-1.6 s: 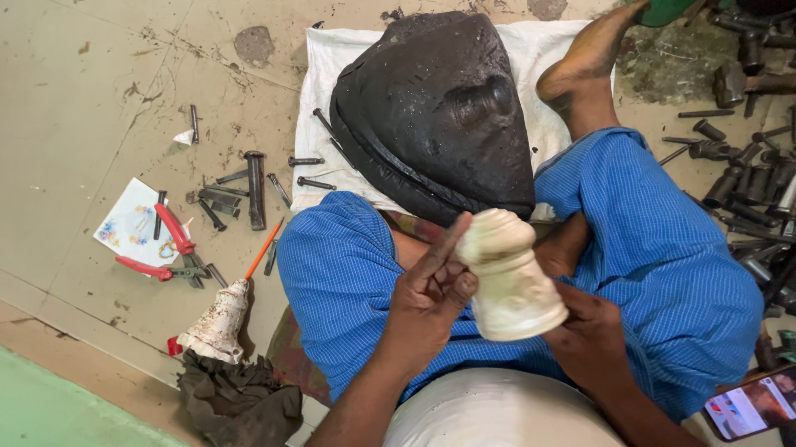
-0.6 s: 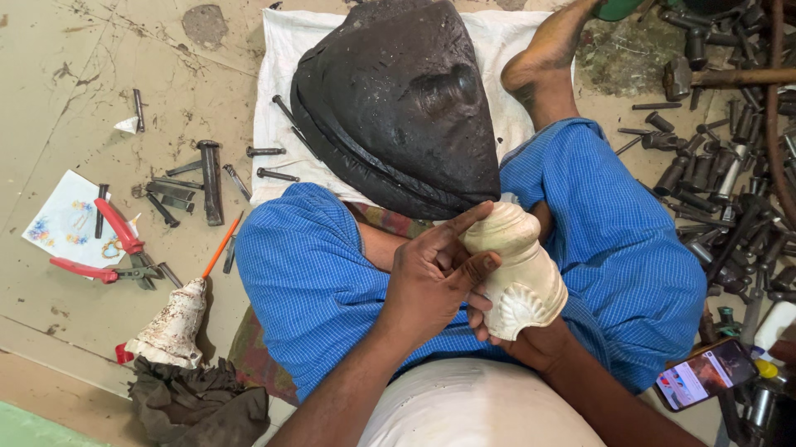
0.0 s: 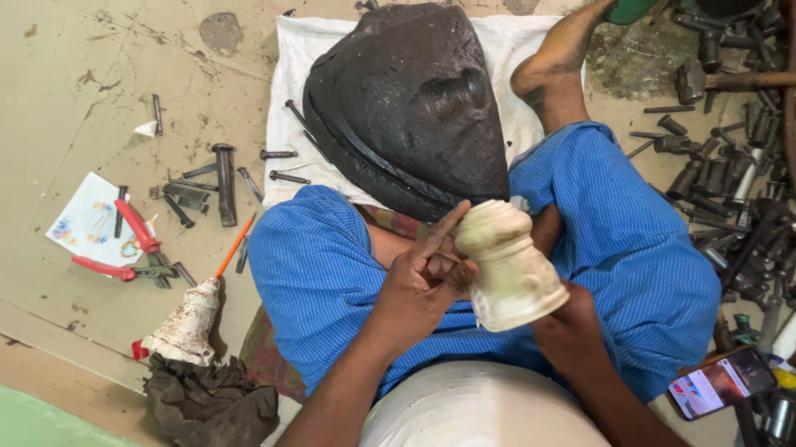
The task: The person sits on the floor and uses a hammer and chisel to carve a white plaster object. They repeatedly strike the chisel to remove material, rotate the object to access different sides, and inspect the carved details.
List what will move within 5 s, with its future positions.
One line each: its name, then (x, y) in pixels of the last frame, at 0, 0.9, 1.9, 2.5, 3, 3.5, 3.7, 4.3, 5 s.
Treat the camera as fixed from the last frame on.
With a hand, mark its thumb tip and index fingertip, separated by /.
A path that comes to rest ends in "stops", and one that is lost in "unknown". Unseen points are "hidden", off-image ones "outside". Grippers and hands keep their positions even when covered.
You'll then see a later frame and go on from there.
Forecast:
hollow white embossed ornament: (509, 266) (496, 287) (476, 299) (478, 302) (475, 298) (472, 291) (472, 284) (484, 273) (461, 278)
left hand: (479, 271)/(466, 207) (495, 349)/(458, 215) (468, 327)/(444, 227) (463, 331)/(451, 221) (464, 331)/(451, 214) (469, 329)/(434, 202) (466, 310)/(438, 202) (483, 276)/(466, 206) (469, 274)/(448, 210)
right hand: (519, 300)/(510, 282) (519, 319)/(526, 274) (520, 346)/(548, 310) (511, 365)/(546, 328) (506, 367)/(540, 331) (511, 353)/(536, 318) (517, 335)/(534, 299) (501, 329)/(488, 317) (479, 338)/(466, 326)

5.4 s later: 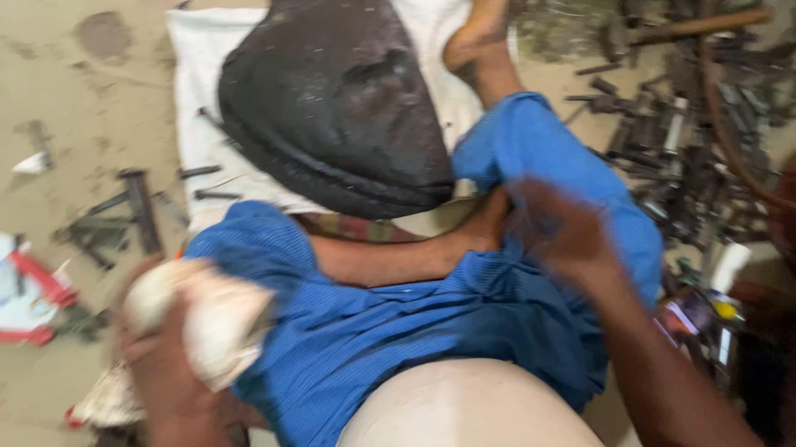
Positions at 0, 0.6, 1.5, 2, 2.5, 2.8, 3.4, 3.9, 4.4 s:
hollow white embossed ornament: (205, 318) (182, 276) (173, 326) (169, 329) (175, 332) (176, 323) (181, 321) (175, 321) (183, 367)
small black-handled hammer: (658, 208) (677, 196) (191, 362) (185, 361) (130, 390) (148, 363) (142, 407) (133, 396) (246, 318)
left hand: (208, 296)/(168, 260) (127, 258)/(116, 239) (111, 307)/(117, 300) (111, 310)/(116, 300) (119, 308)/(123, 298) (122, 301)/(128, 291) (126, 300)/(131, 292) (127, 308)/(126, 298) (125, 370)/(145, 338)
right hand: (518, 224)/(527, 190) (655, 220)/(670, 207) (340, 321)/(299, 299) (344, 318)/(304, 309) (326, 323)/(275, 312) (334, 322)/(281, 308) (332, 326)/(276, 328) (337, 334)/(282, 336) (378, 298)/(344, 273)

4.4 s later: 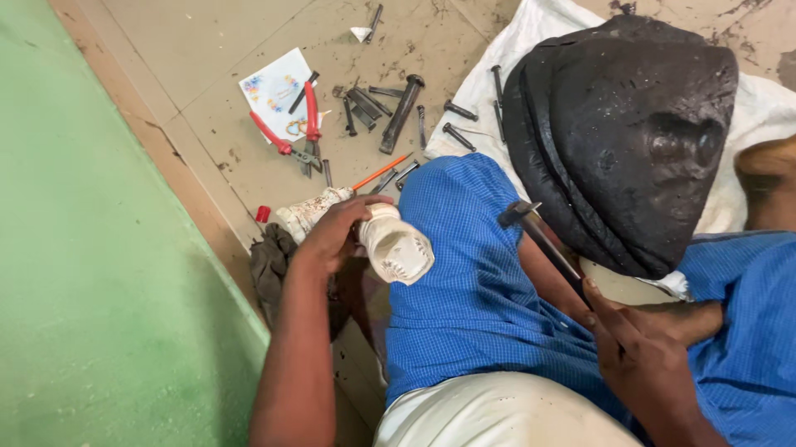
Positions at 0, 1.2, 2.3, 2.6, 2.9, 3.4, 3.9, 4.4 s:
hollow white embossed ornament: (394, 245) (409, 211) (407, 208) (411, 210) (416, 209) (489, 235) (678, 381) (666, 373)
small black-handled hammer: (551, 252) (459, 249) (471, 234) (464, 250) (471, 249) (500, 316) (541, 311) (541, 311)
left hand: (370, 215)/(388, 205) (396, 166)/(393, 165) (396, 167)/(393, 167) (397, 167)/(394, 168) (400, 168)/(394, 170) (514, 193)/(484, 163) (728, 369)/(665, 258) outside/(669, 303)
right hand: (597, 324)/(593, 281) (528, 313)/(507, 274) (537, 304)/(517, 270) (533, 314)/(507, 274) (527, 311)/(506, 270) (546, 351)/(542, 306) (726, 409)/(690, 288) (712, 367)/(681, 309)

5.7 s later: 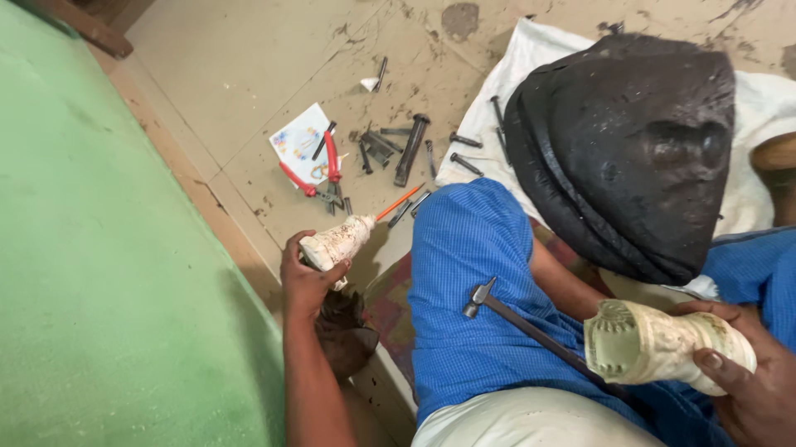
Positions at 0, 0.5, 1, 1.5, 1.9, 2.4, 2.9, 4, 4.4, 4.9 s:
hollow white embossed ornament: (665, 346) (704, 349) (728, 418) (767, 426) (647, 350) (578, 384) (608, 430) (543, 410) (540, 404) (549, 419)
stained white plaster core: (335, 245) (566, 317) (610, 382) (627, 358) (551, 301) (551, 304) (605, 358) (588, 367) (579, 358) (588, 364)
small black-handled hammer: (537, 334) (537, 334) (537, 334) (537, 334) (537, 334) (537, 334) (537, 334) (650, 336) outside (653, 396)
left hand: (348, 265)/(314, 232) (595, 398)/(595, 275) outside/(670, 342) (688, 377)/(688, 297) (579, 302)/(595, 241) (513, 277)/(566, 297) (577, 337)/(614, 346) (564, 331)/(585, 340) (554, 325)/(572, 339) (566, 334)/(583, 346)
right hand: (692, 344)/(683, 309) (704, 392)/(736, 320) outside/(715, 377) outside/(735, 380) (598, 378)/(646, 315) outside/(622, 421) outside (673, 394)/(681, 369) outside outside/(695, 410)

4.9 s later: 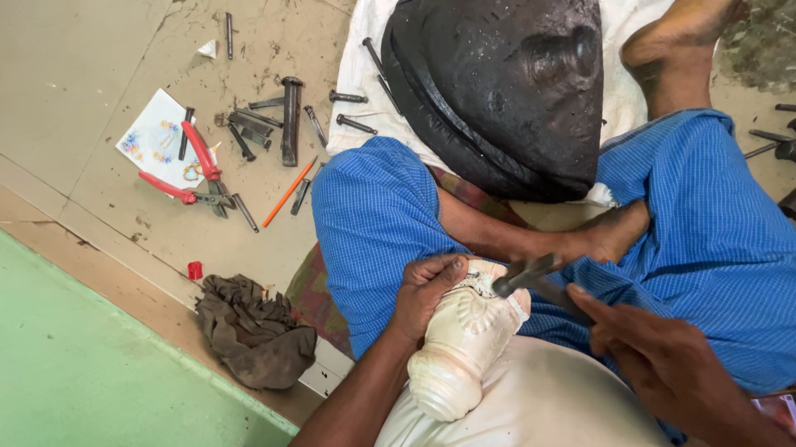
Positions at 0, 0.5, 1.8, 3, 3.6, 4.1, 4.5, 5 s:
hollow white embossed ornament: (463, 345) (458, 342) (446, 324) (461, 323) (481, 311) (590, 276) (615, 276) (665, 276)
stained white plaster core: (495, 278) (490, 277) (495, 274) (506, 269) (492, 247) (503, 271) (527, 278) (216, 219)
small black-handled hammer: (550, 291) (560, 302) (605, 290) (604, 258) (668, 390) stops
left hand: (463, 261)/(481, 267) (455, 258)/(475, 264) (461, 258)/(482, 264) (465, 255)/(486, 255) (453, 246)/(471, 242) (508, 284)/(493, 224) (543, 326)/(509, 223) (251, 235)/(172, 218)
right hand: (614, 349)/(584, 291) (611, 357)/(585, 296) (631, 331)/(628, 284) (628, 313)/(615, 303) (573, 348)/(581, 281) (583, 291)/(600, 232) (636, 290)/(635, 227) (788, 275)/(704, 215)

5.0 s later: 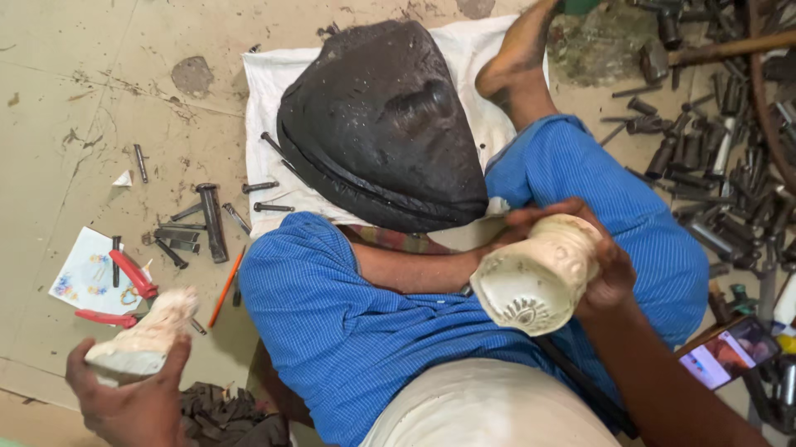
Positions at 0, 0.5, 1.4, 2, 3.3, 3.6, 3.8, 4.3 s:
hollow white embossed ornament: (535, 276) (509, 268) (453, 292) (458, 313) (466, 315) (465, 322) (449, 290) (487, 311)
stained white plaster core: (147, 335) (169, 387) stops
left hand: (189, 341)/(104, 347) (181, 385)/(131, 418) (471, 286)/(432, 232) (439, 307)/(428, 251) (468, 375)/(446, 270) (453, 341)/(437, 270) (427, 304)/(422, 272) (436, 354)/(420, 250)
right hand: (610, 251)/(548, 218) (523, 194)/(478, 208) (485, 274)/(467, 275) (494, 296)/(482, 254) (526, 326)/(505, 271) (519, 334)/(501, 263) (484, 368)/(489, 273) (530, 361)/(497, 279)

